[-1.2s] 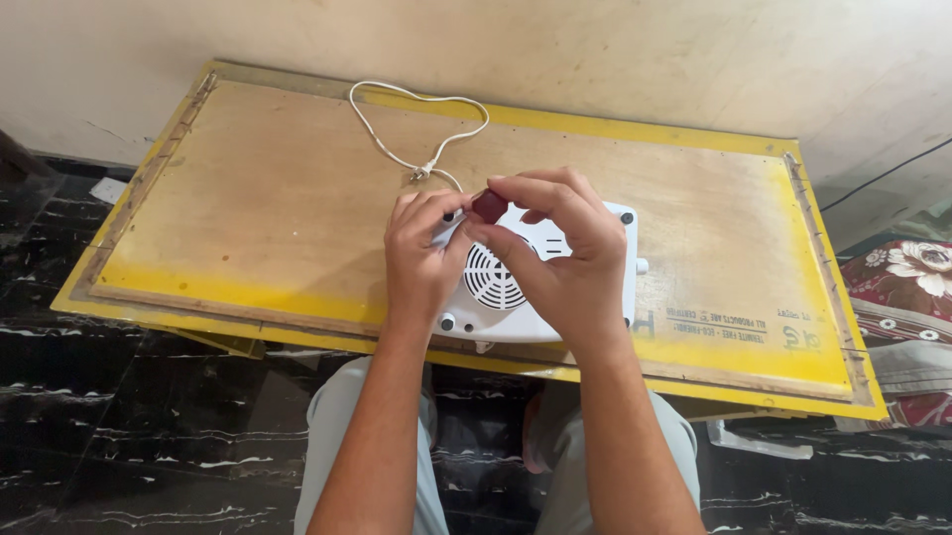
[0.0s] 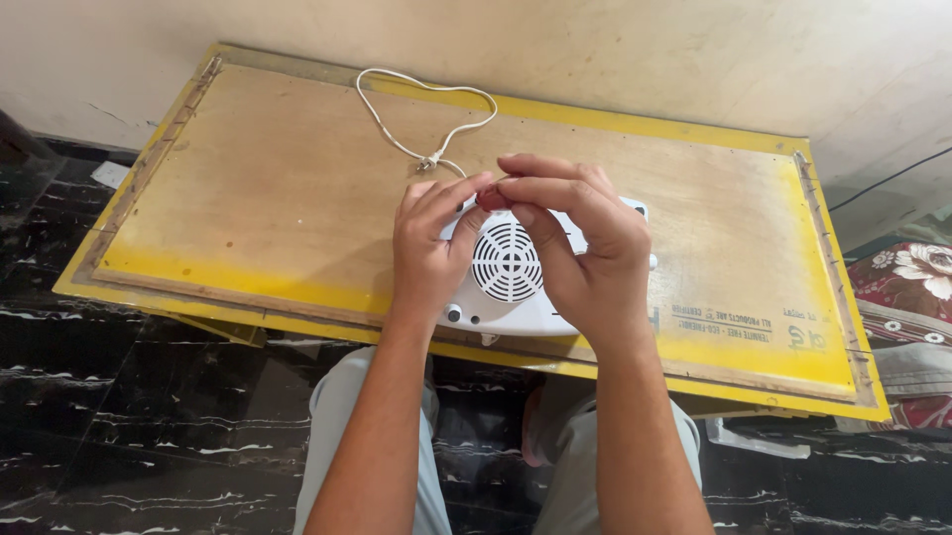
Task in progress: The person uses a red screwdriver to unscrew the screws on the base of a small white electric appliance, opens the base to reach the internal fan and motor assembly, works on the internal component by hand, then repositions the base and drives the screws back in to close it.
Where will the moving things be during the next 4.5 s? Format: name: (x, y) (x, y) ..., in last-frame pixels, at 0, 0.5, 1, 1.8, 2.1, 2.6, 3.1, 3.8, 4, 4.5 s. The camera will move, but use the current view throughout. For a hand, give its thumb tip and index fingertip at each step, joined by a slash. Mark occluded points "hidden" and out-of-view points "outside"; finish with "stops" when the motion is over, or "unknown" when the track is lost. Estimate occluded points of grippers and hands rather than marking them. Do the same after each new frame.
right hand: (521, 204)/(510, 188) (501, 224)/(511, 182) (501, 215)/(511, 181) (503, 221)/(527, 174) (500, 208)/(511, 186) (518, 213)/(507, 191) (488, 223)/(512, 190) (510, 212)/(514, 174) (517, 208)/(525, 165) (495, 217)/(518, 196)

